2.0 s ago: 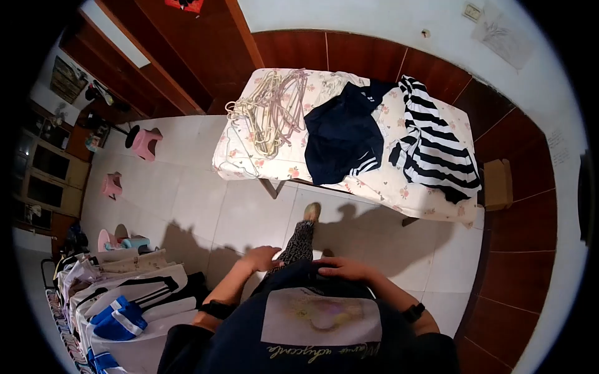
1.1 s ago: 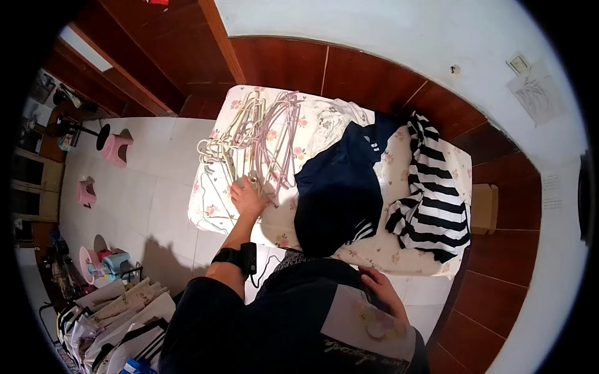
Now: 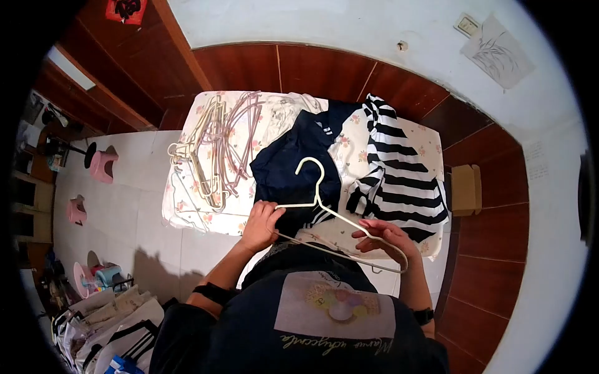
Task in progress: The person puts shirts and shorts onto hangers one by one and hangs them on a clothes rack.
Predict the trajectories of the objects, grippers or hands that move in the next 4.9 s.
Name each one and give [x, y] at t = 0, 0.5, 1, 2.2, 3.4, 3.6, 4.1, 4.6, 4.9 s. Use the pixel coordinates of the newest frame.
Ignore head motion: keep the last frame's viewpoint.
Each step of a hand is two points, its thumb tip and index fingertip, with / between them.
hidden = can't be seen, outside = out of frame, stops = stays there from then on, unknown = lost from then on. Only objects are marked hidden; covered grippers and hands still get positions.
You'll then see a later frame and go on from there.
navy shorts with white stripes: [296, 168] [296, 168] [296, 174] [307, 198] [272, 235] [232, 279] outside outside outside
cream plastic hanger: [323, 224] [340, 234] [339, 206] [319, 170] [391, 125] [373, 107] [113, 358] [144, 336] [152, 338]
left hand: [276, 229]/[284, 207] [286, 221]/[301, 201] [272, 222]/[274, 209] [271, 196]/[278, 185] [169, 349]/[163, 342] outside unknown
right hand: [385, 222]/[363, 215] [346, 236]/[343, 232] [362, 216]/[354, 217] [315, 188]/[328, 190] [421, 198]/[422, 176] [447, 273]/[447, 255] outside [163, 373]/[156, 366] [165, 367]/[157, 359]

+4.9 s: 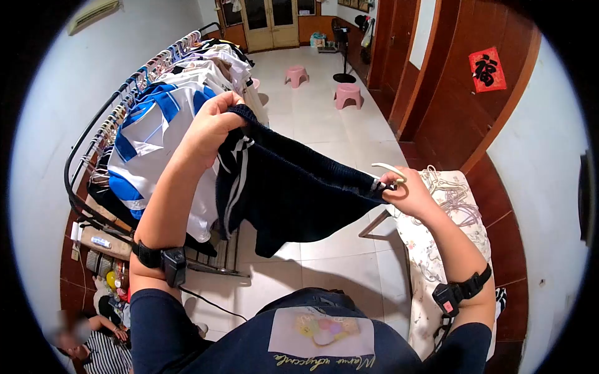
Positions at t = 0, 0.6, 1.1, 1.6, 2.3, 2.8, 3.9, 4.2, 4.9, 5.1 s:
navy shorts with white stripes: [295, 187] [323, 207] [328, 212] [310, 238] [310, 243] [318, 237] [314, 259] [327, 266] [348, 255] [351, 258]
cream plastic hanger: [388, 180] [392, 128] [398, 127] [348, 193] [356, 205] [387, 162] [385, 234] [373, 245] [400, 199] [403, 188]
left hand: [249, 115]/[243, 108] [209, 164]/[215, 157] [214, 176]/[217, 167] [234, 203]/[244, 199] [247, 213]/[251, 196] [222, 191]/[223, 169] [292, 208]/[285, 214] [323, 221]/[302, 219] [339, 204]/[332, 196] [331, 196]/[323, 188]
right hand: [385, 190]/[384, 183] [408, 138]/[404, 136] [416, 141]/[410, 135] [363, 212]/[362, 205] [362, 218]/[372, 214] [402, 185]/[405, 182] [414, 234]/[403, 231] [379, 243]/[369, 238] [390, 236]/[413, 216] [358, 283]/[358, 260]

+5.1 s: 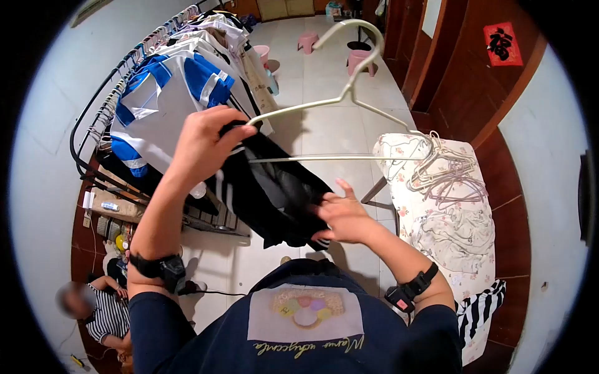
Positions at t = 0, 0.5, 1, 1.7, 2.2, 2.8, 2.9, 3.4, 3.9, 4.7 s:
navy shorts with white stripes: [276, 194] [285, 201] [279, 189] [260, 136] [232, 117] [178, 96] [176, 89] [175, 86] [215, 95] [172, 108]
cream plastic hanger: [342, 122] [279, 153] [277, 138] [239, 69] [206, 52] [145, 39] [146, 30] [150, 30] [192, 69] [141, 84]
left hand: [250, 126]/[244, 121] [205, 164]/[201, 160] [205, 157]/[198, 154] [166, 86]/[171, 83] [162, 91]/[159, 92] [184, 114]/[171, 91] [215, 167]/[213, 147] [224, 150]/[233, 138] [167, 101]/[143, 100] [112, 114]/[104, 118]
right hand: [317, 237]/[319, 212] [374, 197]/[377, 191] [355, 156]/[360, 146] [281, 65]/[284, 56] [255, 40]/[248, 25] [183, 23]/[188, 26] [184, 13]/[190, 14] [184, 18]/[188, 19] [224, 39]/[223, 37] [171, 46]/[169, 42]

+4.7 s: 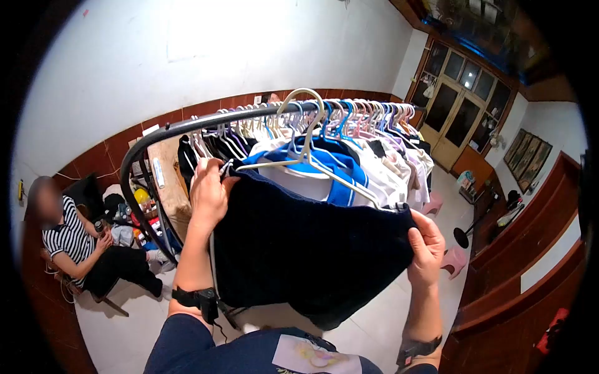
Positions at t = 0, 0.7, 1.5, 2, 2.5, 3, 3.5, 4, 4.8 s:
navy shorts with white stripes: [309, 251] [284, 218] [344, 330] stops
cream plastic hanger: [305, 168] [289, 177] [268, 155] hidden hidden hidden hidden hidden hidden
left hand: [234, 172]/[220, 162] [252, 183]/[228, 159] [285, 325]/[286, 316] outside outside outside outside outside outside
right hand: [410, 227]/[409, 208] [365, 211]/[361, 208] [364, 328]/[363, 326] outside unknown

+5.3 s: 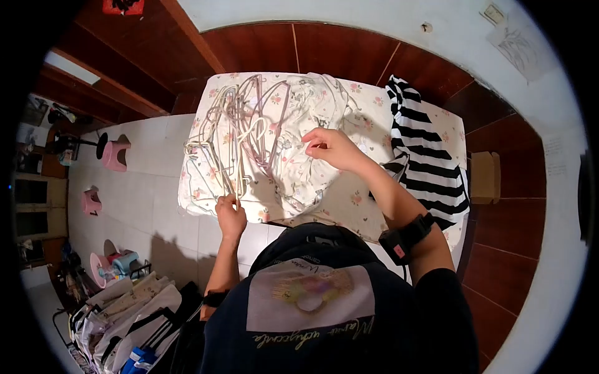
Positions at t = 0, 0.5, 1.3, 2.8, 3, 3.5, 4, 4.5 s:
cream plastic hanger: [240, 157] [234, 155] [236, 161] [246, 156] [244, 156] [261, 141] [336, 145] [384, 127]
white patterned shirt: [314, 140] [314, 140] [314, 140] [314, 140] [314, 140] [314, 140] [318, 137] [319, 122]
left hand: [237, 204]/[238, 200] [235, 203]/[238, 202] [244, 210]/[241, 207] [207, 135]/[207, 138] [208, 133]/[207, 137] [213, 154]/[207, 143] [291, 201]/[298, 197] [334, 116]/[336, 103]
right hand: [309, 150]/[305, 140] [299, 167]/[293, 158] [238, 154]/[245, 139] [238, 147]/[233, 143] [238, 147]/[232, 144] [278, 120]/[271, 118] [350, 134]/[341, 134] [369, 143]/[379, 114]

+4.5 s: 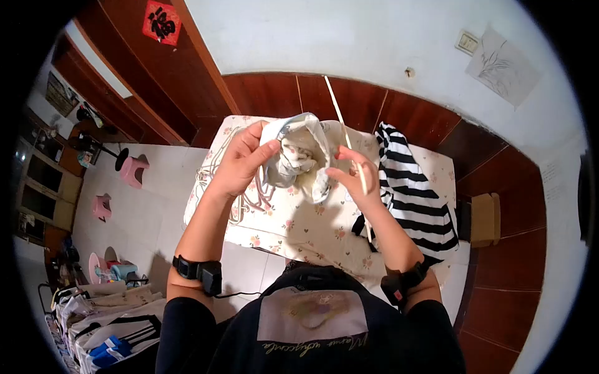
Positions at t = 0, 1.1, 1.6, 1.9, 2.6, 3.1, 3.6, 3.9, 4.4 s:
cream plastic hanger: [352, 161] [177, 218] [116, 306] [121, 330] [146, 348] [163, 341] [157, 343] [164, 346] [167, 334]
white patterned shirt: [299, 157] [211, 242] [169, 300] [150, 339] outside [179, 363] [165, 353] [174, 347] [169, 351]
left hand: [279, 139]/[285, 132] [148, 299]/[147, 287] [135, 342]/[129, 334] [122, 365]/[120, 359] outside [153, 356]/[151, 350] [157, 373]/[157, 370] [179, 364]/[166, 354] outside
right hand: [328, 169]/[340, 146] [185, 224]/[177, 226] [122, 311]/[120, 310] [132, 342]/[127, 332] [141, 341]/[141, 341] [166, 353]/[165, 352] [155, 349]/[150, 349] [159, 350]/[155, 351] [158, 328]/[159, 331]

